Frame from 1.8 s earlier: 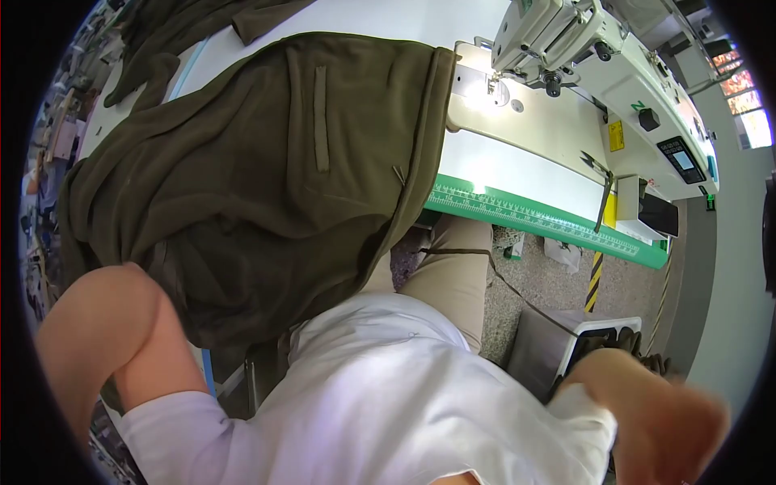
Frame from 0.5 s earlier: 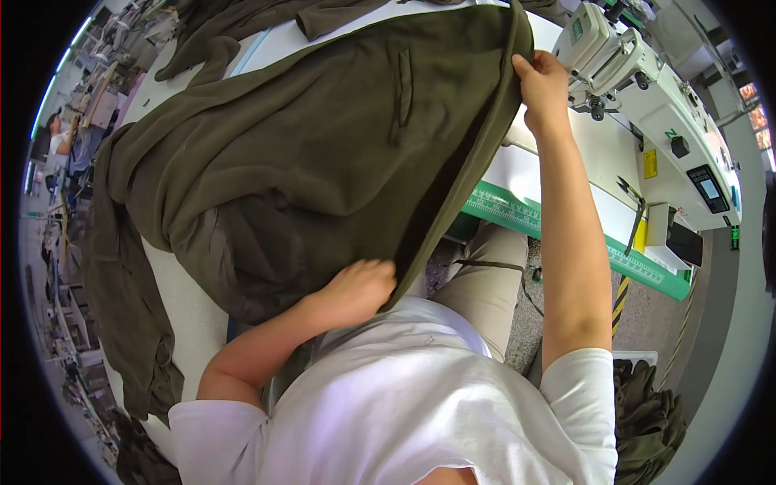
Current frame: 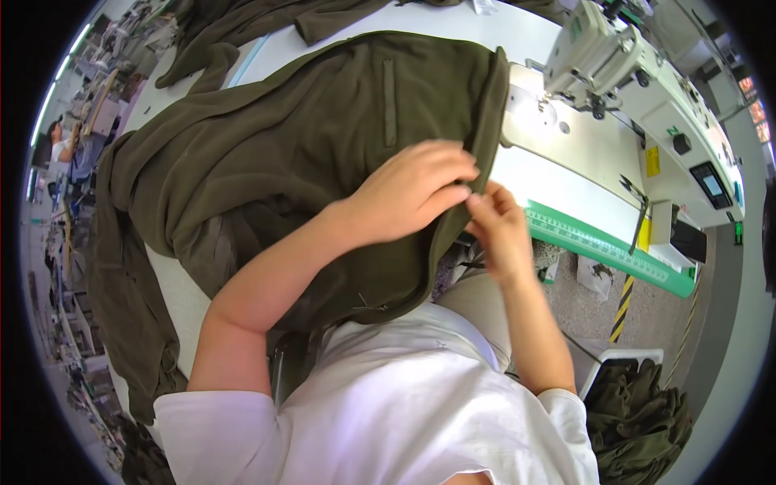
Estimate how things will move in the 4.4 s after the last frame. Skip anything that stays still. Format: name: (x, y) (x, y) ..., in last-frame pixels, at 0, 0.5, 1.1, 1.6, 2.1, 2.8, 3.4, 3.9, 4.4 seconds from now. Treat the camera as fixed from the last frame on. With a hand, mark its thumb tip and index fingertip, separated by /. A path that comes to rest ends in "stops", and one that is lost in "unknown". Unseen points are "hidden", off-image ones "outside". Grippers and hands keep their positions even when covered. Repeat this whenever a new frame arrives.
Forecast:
olive green fleece jacket: (303, 176) (319, 182) (357, 194) (353, 192) (359, 173) (359, 173) (312, 176) (324, 171) (330, 168)
long olive fabric tape: (475, 266) (475, 266) (475, 266) (536, 276) (564, 286) (540, 274) (506, 261) (527, 219) (529, 198)
left hand: (455, 199)/(465, 180) (497, 156)/(498, 119) (490, 153)/(495, 118) (485, 152)/(488, 131) (530, 293)/(527, 302) (505, 269)/(496, 262) (507, 124)/(497, 114) (511, 136)/(512, 134) (514, 137)/(515, 132)
right hand: (475, 192)/(470, 184) (475, 277)/(478, 268) (623, 185)/(629, 176) (499, 280)/(504, 269) (538, 295)/(543, 293) (508, 299)/(513, 274) (493, 268)/(493, 260) (508, 152)/(509, 154) (525, 139)/(524, 149)

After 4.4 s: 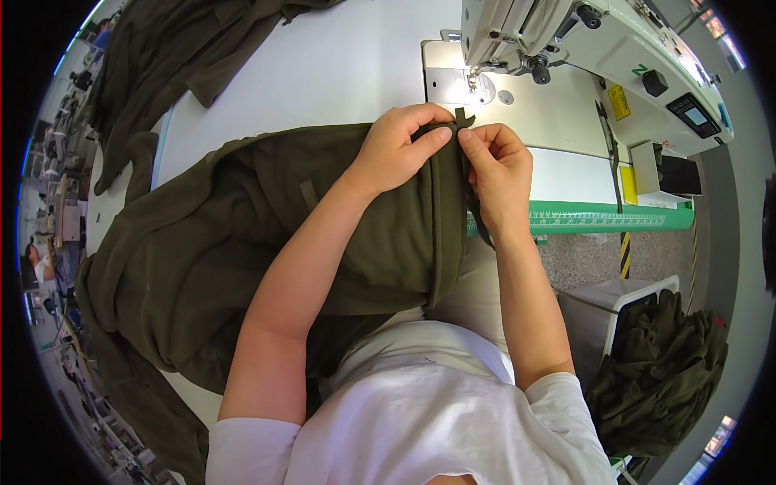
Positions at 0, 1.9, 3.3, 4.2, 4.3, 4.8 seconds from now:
olive green fleece jacket: (261, 242) (259, 243) (271, 224) (293, 189) (293, 188) (296, 179)
long olive fabric tape: (477, 216) (457, 250) (473, 224) (492, 200) stops
left hand: (446, 133)/(448, 124) (447, 117)/(441, 125) (451, 131)/(459, 118) (465, 106)/(460, 102) (465, 104)/(459, 100) (463, 97)/(458, 95)
right hand: (460, 130)/(464, 142) (474, 239)/(482, 234) (482, 150)/(469, 136) (491, 125)/(483, 114) (492, 123)/(483, 112) (493, 119)/(479, 104)

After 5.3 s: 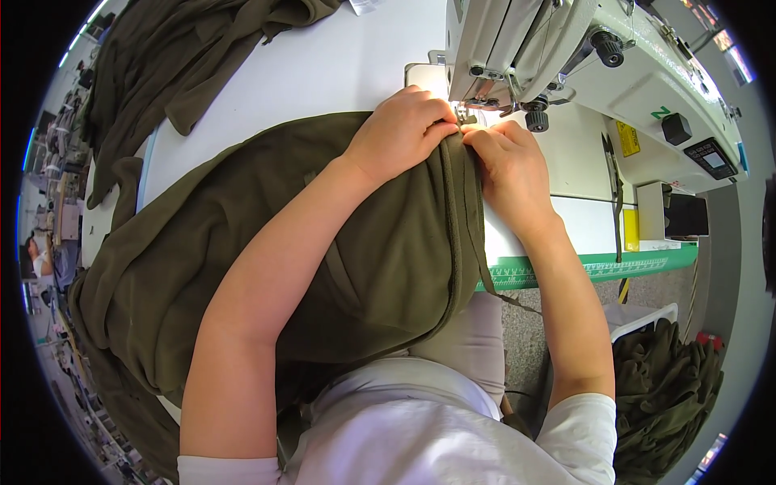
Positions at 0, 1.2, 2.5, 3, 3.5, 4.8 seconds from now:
olive green fleece jacket: (267, 224) (258, 232) (263, 228) (260, 231) (259, 228) (268, 260)
long olive fabric tape: (478, 249) (477, 253) (494, 252) (494, 253) (494, 252) (501, 259)
left hand: (450, 127)/(444, 125) (451, 162)/(450, 138) (449, 158)/(451, 138) (448, 157)/(451, 137) (447, 153)/(450, 134) (446, 152)/(452, 140)
right hand: (484, 156)/(466, 139) (471, 171)/(465, 148) (480, 165)/(473, 155) (479, 163)/(473, 155) (478, 162)/(471, 153) (445, 314)/(451, 301)

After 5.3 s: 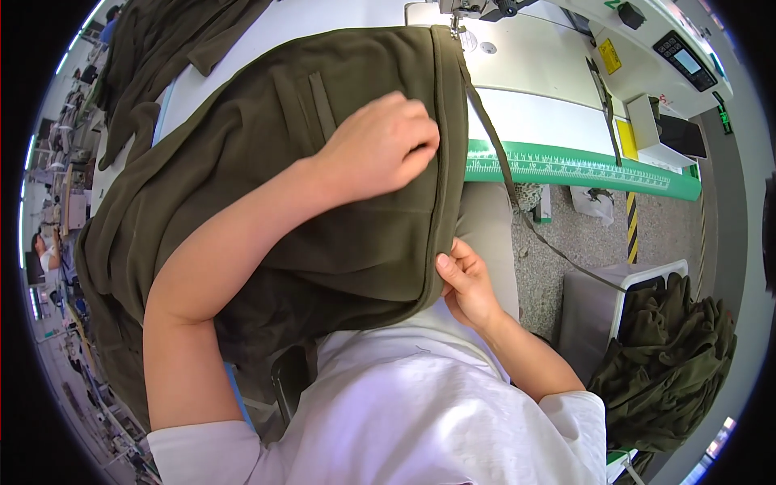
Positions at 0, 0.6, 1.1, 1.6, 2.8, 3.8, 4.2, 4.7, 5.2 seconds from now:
olive green fleece jacket: (273, 188) (274, 217) (271, 204) (271, 192) (266, 198) (271, 166) (279, 149) (282, 143) (283, 130)
long olive fabric tape: (508, 182) (508, 182) (508, 182) (503, 182) (471, 160) (474, 174) (474, 181) (472, 182) (474, 173)
left hand: (426, 155)/(431, 144) (470, 195)/(465, 196) (461, 99)/(456, 61) (457, 124)/(451, 88) (461, 226)/(476, 207) (456, 97)/(453, 74) (454, 96)/(454, 64) (451, 98)/(455, 64) (449, 87)/(453, 56)
right hand: (433, 257)/(423, 247) (466, 283)/(451, 277) (449, 274)/(441, 270) (502, 196)/(503, 189) (537, 206)/(534, 178) (475, 155)/(480, 151) (472, 155)/(481, 157) (472, 155)/(481, 157) (478, 144)/(477, 138)

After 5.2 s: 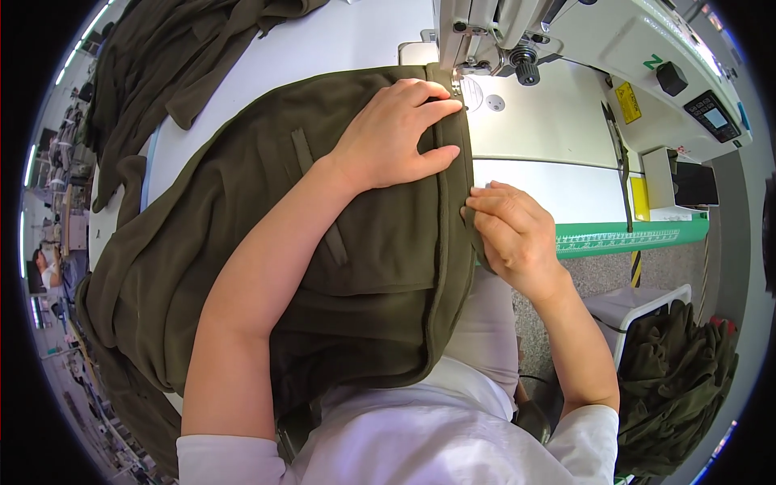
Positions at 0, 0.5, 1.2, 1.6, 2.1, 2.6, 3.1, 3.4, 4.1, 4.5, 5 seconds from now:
olive green fleece jacket: (267, 212) (263, 202) (260, 207) (263, 228) (263, 215) (263, 205) (266, 190) (266, 192) (271, 216) (264, 210) (268, 195)
long olive fabric tape: (475, 240) (480, 232) (468, 220) (473, 231) (472, 236) (474, 231) (476, 228) (469, 235) (472, 253) (473, 238) (475, 235)
left hand: (449, 151)/(455, 113) (447, 133)/(453, 111) (440, 221)/(450, 213) (454, 327)/(469, 321) (446, 165)/(460, 128) (446, 155)/(460, 123) (449, 139)/(455, 124) (444, 128)/(455, 111) (443, 347)/(450, 344) (450, 153)/(452, 127) (447, 148)/(455, 114)
right hand: (480, 220)/(480, 218) (484, 203)/(476, 195) (475, 230)/(475, 224) (474, 227)/(478, 229) (477, 227)/(480, 228) (480, 211)/(483, 213) (482, 198)/(481, 196) (480, 217)/(472, 205) (473, 225)/(474, 216) (477, 222)/(476, 219) (479, 215)/(478, 209)

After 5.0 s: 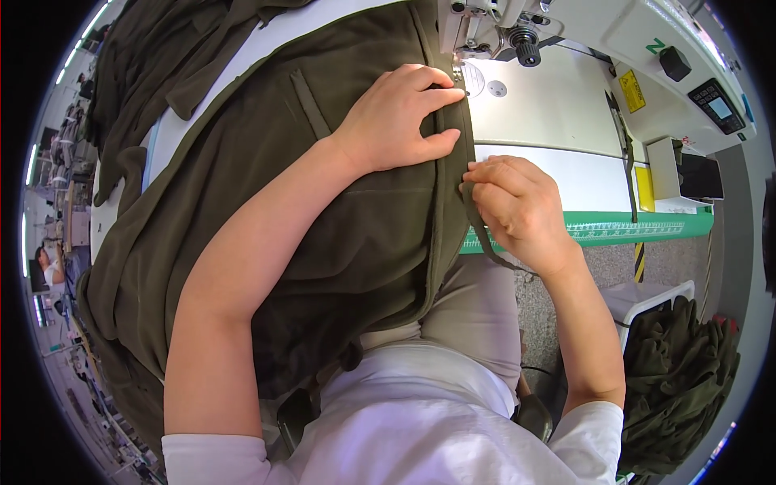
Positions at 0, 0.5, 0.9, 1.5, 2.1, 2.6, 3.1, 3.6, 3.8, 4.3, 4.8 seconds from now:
olive green fleece jacket: (267, 182) (263, 174) (266, 170) (258, 181) (263, 228) (261, 254) (261, 282) (273, 258) (273, 242) (273, 225) (268, 237)
long olive fabric tape: (478, 224) (483, 222) (487, 222) (501, 241) (501, 241) (501, 241) (501, 241) (501, 241) (501, 241) (501, 248) (459, 336)
left hand: (448, 134)/(456, 100) (445, 119)/(460, 105) (447, 102)/(452, 93) (402, 159)/(396, 101) (452, 208)/(450, 170) (420, 360)/(418, 339) (439, 403)/(428, 379) (441, 331)/(435, 290) (472, 222)/(481, 165) (459, 199)/(454, 149) (462, 203)/(470, 171)
right hand: (481, 201)/(480, 195) (485, 182)/(483, 176) (482, 164)/(477, 158) (427, 277)/(441, 256) (423, 328)/(423, 321) (441, 311)/(436, 313) (469, 311)/(457, 321) (461, 308)/(459, 307) (458, 313)/(457, 313) (492, 270)/(502, 256) (455, 466)/(450, 450)

